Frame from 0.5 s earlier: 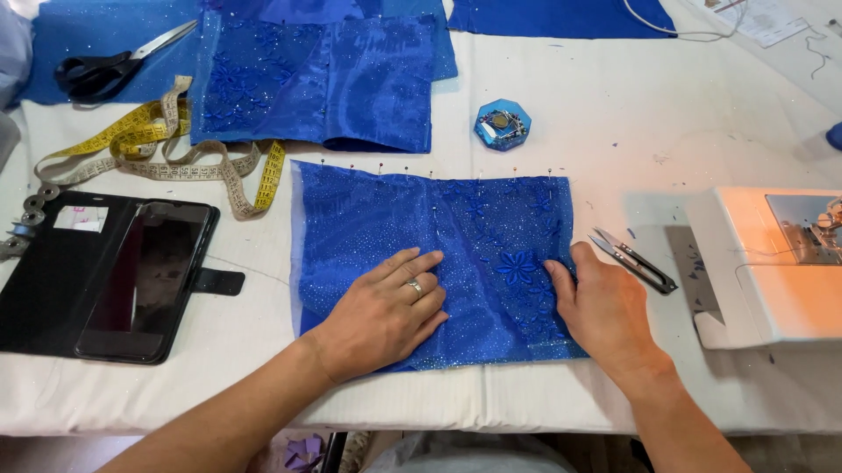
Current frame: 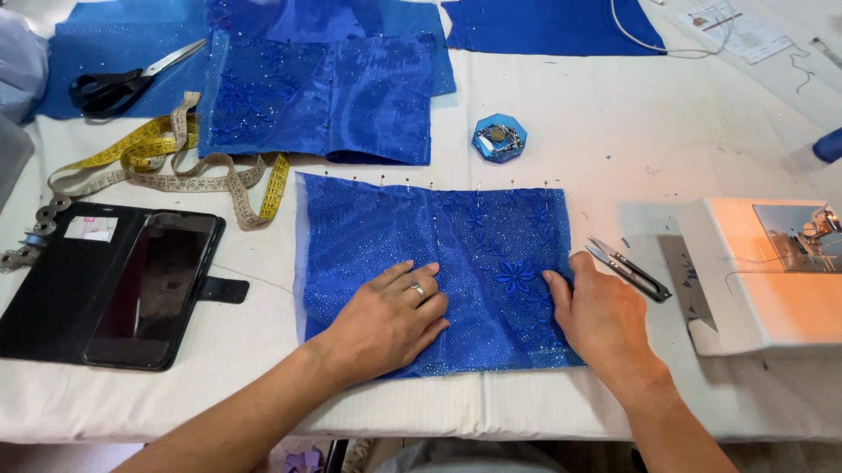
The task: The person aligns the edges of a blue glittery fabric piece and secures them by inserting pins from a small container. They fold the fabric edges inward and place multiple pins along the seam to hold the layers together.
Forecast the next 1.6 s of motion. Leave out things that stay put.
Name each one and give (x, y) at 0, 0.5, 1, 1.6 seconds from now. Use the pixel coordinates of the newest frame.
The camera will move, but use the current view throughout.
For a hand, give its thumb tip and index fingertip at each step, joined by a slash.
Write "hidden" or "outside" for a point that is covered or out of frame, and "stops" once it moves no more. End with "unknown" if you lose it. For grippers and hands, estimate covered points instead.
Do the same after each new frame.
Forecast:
right hand: (549, 273)/(572, 286) (460, 258)/(441, 237) (439, 282)/(430, 229) (512, 141)/(517, 144)

